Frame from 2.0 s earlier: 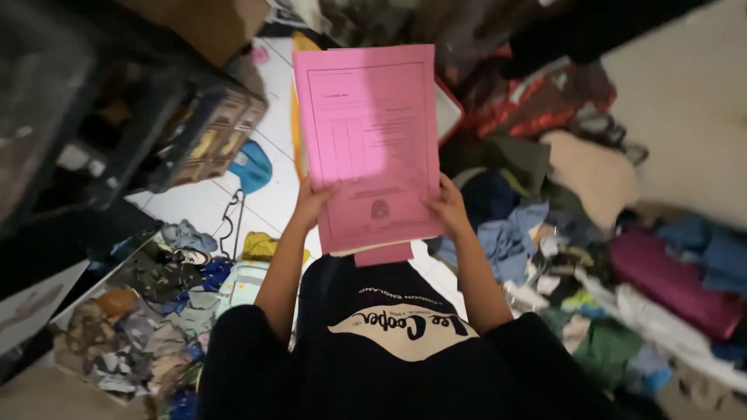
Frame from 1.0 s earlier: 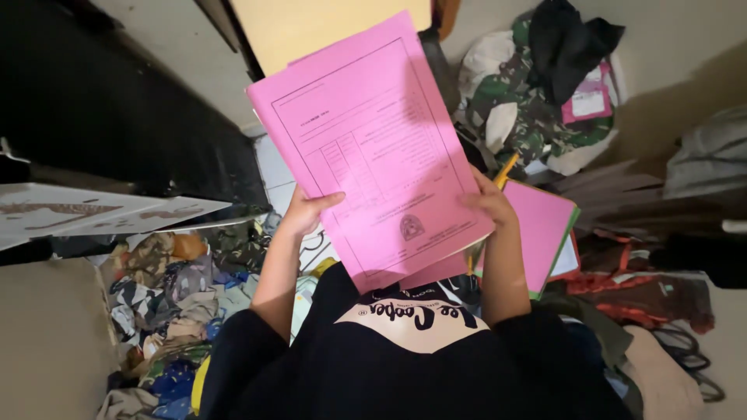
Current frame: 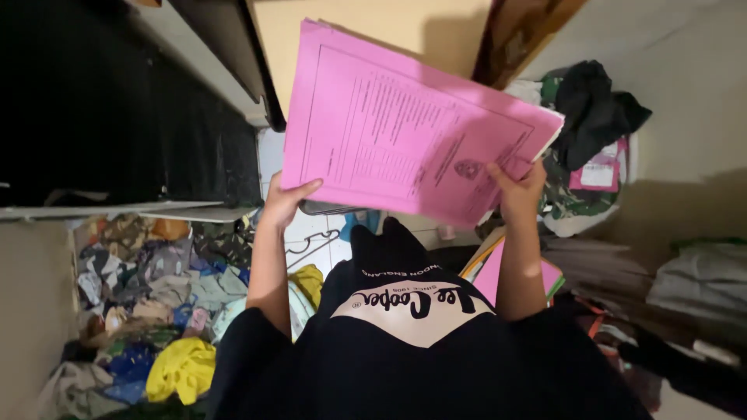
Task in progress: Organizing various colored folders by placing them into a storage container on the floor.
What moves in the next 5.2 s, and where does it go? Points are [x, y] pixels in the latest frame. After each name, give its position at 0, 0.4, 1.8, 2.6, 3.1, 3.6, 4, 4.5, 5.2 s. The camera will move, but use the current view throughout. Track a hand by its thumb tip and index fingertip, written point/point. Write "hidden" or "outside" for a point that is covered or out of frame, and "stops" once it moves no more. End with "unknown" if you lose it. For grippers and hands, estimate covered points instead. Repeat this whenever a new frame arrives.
stack of printed pink folders: [409, 126] [374, 90] [355, 63] [362, 65] [367, 66] [369, 67] [363, 66] [362, 63] [351, 64]
left hand: [317, 183]/[315, 166] [310, 151]/[301, 142] [348, 127]/[290, 125] [372, 138]/[320, 112] [375, 142]/[320, 113] [373, 125]/[307, 115] [351, 110]/[290, 112] [344, 108]/[293, 111] [369, 117]/[324, 115]
right hand: [490, 163]/[512, 144] [462, 104]/[492, 79] [446, 51]/[472, 40] [438, 50]/[468, 31] [424, 97]/[442, 65] [425, 122]/[437, 126] [422, 109]/[431, 110] [420, 125]/[445, 102] [429, 102]/[449, 81]

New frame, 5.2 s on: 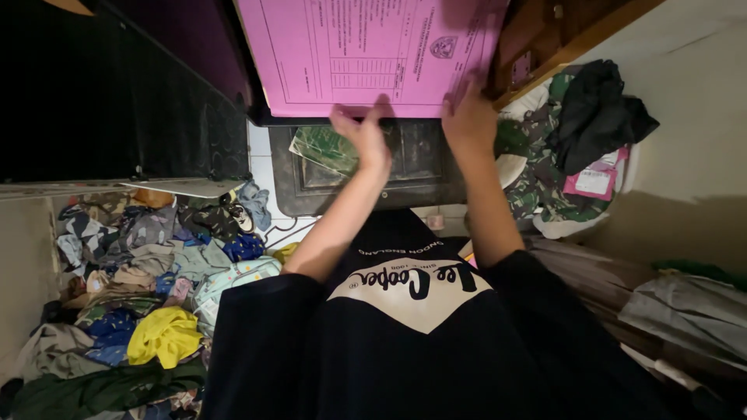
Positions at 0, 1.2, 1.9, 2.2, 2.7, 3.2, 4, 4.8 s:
left hand: [383, 106]/[335, 99] [390, 95]/[345, 91] [376, 105]/[348, 98] [372, 106]/[356, 102] [375, 106]/[364, 102] [382, 124]/[376, 110] [505, 222]/[515, 218] [581, 275]/[591, 272]

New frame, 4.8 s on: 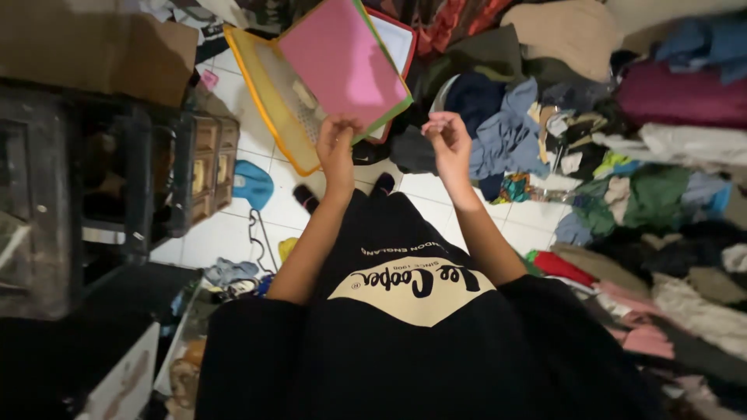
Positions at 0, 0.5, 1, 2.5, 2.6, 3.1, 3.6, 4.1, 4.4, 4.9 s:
plain pink and green folders: [343, 65] [343, 65] [313, 36] [339, 72] [335, 70] [293, 53] [176, 143] [49, 194] [66, 187] outside
left hand: [349, 128]/[349, 118] [304, 97]/[305, 93] [311, 88]/[296, 82] [327, 123]/[322, 111] [322, 128]/[316, 117] [275, 127]/[272, 119] [171, 202]/[160, 193] [95, 263]/[76, 249] [57, 308]/[32, 295] [7, 278]/outside
right hand: [429, 125]/[431, 116] [375, 62]/[378, 53] [358, 84]/[364, 57] [398, 76]/[397, 72] [401, 71]/[398, 67] [381, 57]/[375, 53] [258, 99]/[251, 79] [196, 148]/[185, 127] [154, 123]/[135, 85] [27, 84]/outside

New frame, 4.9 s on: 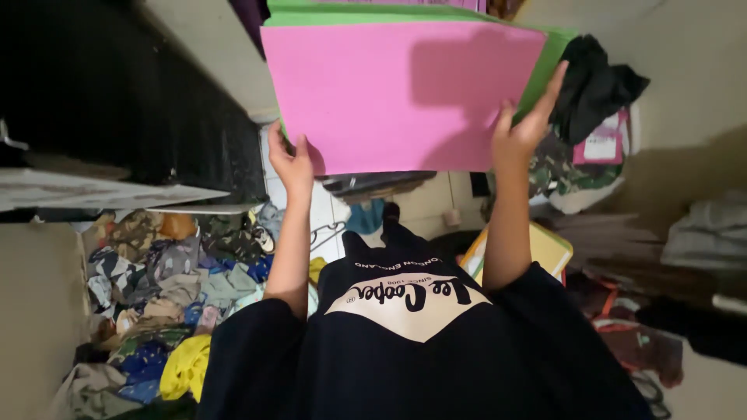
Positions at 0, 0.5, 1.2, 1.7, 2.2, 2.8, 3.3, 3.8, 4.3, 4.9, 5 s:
plain pink and green folders: [403, 93] [366, 46] [358, 71] [354, 73] [358, 69] [355, 47] stops
left hand: [305, 136]/[287, 120] [287, 116]/[255, 95] [320, 99]/[288, 76] [372, 106]/[304, 85] [373, 125]/[337, 103] [368, 139]/[346, 117] [419, 171]/[409, 144] [522, 204]/[523, 181] [607, 236]/[608, 214] [556, 214]/[560, 201] [542, 214]/[542, 196]
right hand: [507, 98]/[559, 67] [482, 52]/[500, 17] [460, 37]/[486, 6] [434, 47]/[459, 8] [415, 118]/[435, 83] [418, 140]/[434, 107] [479, 192]/[502, 169] [581, 249]/[606, 238] [663, 284]/[681, 277] [601, 249]/[606, 246] [579, 248]/[585, 247]

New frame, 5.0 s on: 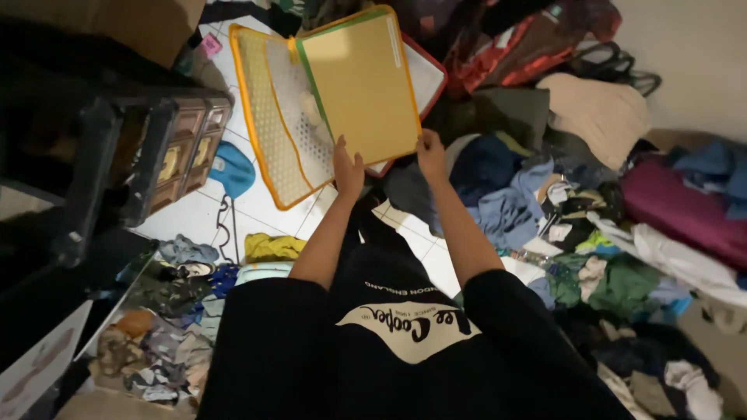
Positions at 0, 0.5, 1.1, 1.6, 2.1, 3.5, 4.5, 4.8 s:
tan envelope with white label: [360, 89] [359, 71] [367, 81] [382, 130] [369, 189] [72, 193] outside outside
left hand: [356, 150]/[342, 132] [367, 142]/[334, 128] [360, 145]/[359, 142] [341, 165]/[347, 163] [290, 224]/[289, 201] [28, 316]/[7, 315] outside outside
right hand: [419, 139]/[424, 129] [401, 144]/[406, 130] [418, 132]/[418, 134] [434, 171]/[439, 160] [458, 174]/[453, 158] [116, 157]/[105, 137] outside outside

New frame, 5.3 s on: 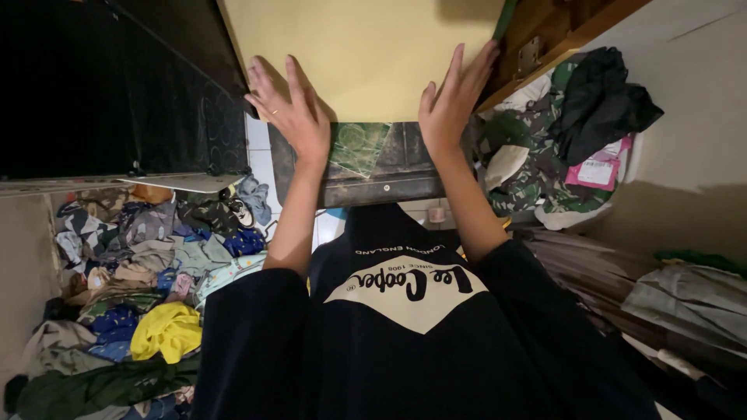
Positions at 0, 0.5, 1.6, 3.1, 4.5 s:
green folder: [530, 253] [530, 253] [530, 253] [524, 207] [526, 242]
left hand: [306, 88]/[286, 57] [373, 139]/[379, 136] [543, 224]/[551, 223] [516, 224]/[507, 211] [516, 240]/[511, 237]
right hand: [435, 78]/[463, 42] [437, 139]/[446, 119] [594, 276]/[601, 269] [544, 258]/[559, 259] [537, 290]/[547, 287]

